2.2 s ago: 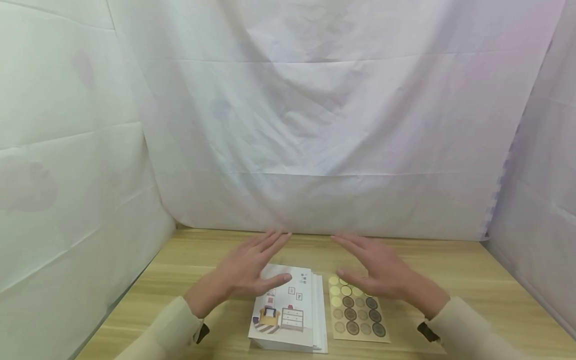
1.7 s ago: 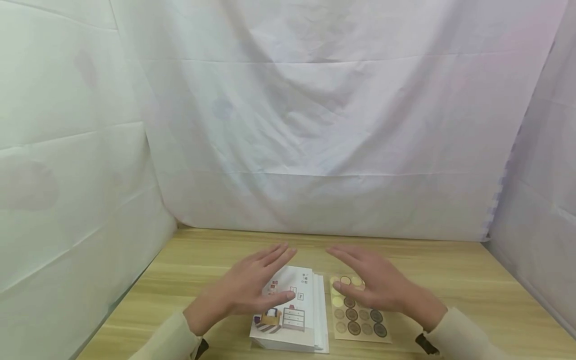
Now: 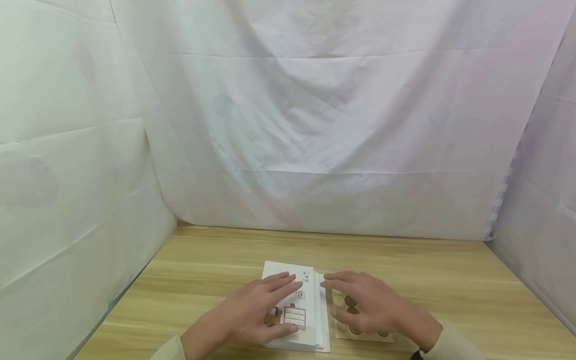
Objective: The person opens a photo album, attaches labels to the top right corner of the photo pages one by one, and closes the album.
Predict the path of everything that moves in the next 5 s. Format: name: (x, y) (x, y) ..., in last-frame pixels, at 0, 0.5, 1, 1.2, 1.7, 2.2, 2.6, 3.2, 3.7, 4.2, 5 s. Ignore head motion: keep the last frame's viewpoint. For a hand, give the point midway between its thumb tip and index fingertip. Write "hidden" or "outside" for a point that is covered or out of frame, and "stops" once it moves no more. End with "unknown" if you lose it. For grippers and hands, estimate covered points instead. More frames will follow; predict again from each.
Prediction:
white photo album: (292, 308) (292, 308) (292, 308) (292, 308) (293, 309) (293, 308) (291, 304) (280, 304) (266, 302) stops
left hand: (300, 307) (297, 319) (298, 326) (298, 326) (298, 324) (294, 318) (282, 303) (245, 290) (217, 299) (213, 311) (216, 319)

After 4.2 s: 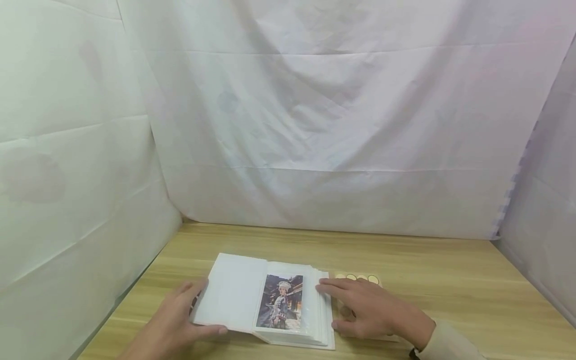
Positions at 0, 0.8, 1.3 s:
left hand: (217, 308) (219, 315) (221, 319)

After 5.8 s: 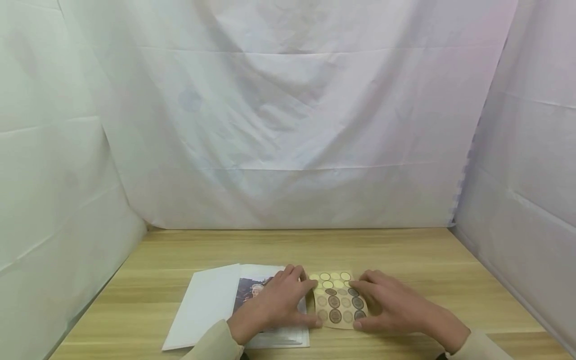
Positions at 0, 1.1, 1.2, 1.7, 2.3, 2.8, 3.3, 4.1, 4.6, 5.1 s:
sheet of round stickers: (336, 298) (334, 277) (334, 276) (336, 275) (332, 272) (327, 275) (328, 277) (337, 279) (338, 280) (337, 287)
round brown sticker: (331, 292) (327, 273) (326, 272) (329, 272) (331, 273) (331, 275) (330, 277) (343, 267) stops
left hand: (320, 308) (317, 266) (317, 269) (323, 277) (326, 278) (327, 277) (326, 281) (322, 279) (323, 282) (326, 286)
right hand: (354, 306) (358, 267) (358, 267) (360, 263) (333, 287) (333, 285) (334, 285) (346, 277) (349, 274) (355, 272)

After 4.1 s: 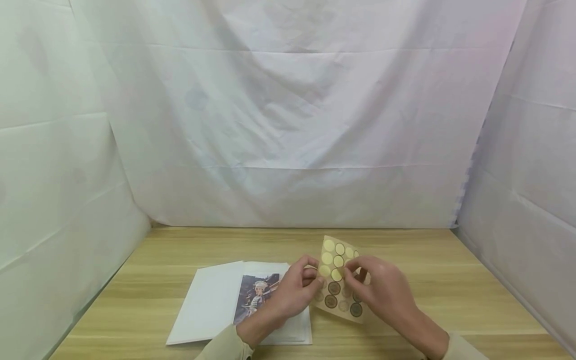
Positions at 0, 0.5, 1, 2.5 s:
sheet of round stickers: (340, 278) (341, 278) (339, 285) (344, 306)
left hand: (325, 277) (326, 280) (328, 284) (323, 311)

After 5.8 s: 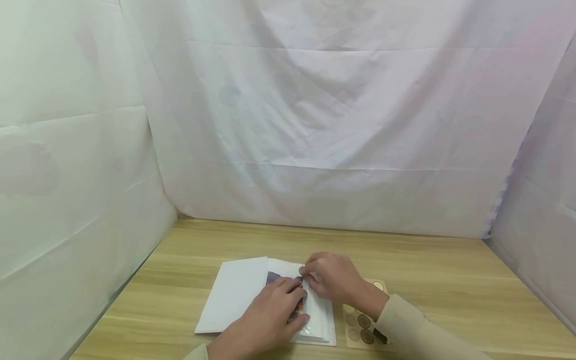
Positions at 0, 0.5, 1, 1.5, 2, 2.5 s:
white photo album: (254, 292) (254, 292) (254, 292) (254, 292) (251, 286) (265, 279)
round brown sticker: (302, 271) (303, 270) (303, 269) (303, 269) (303, 265) (298, 253)

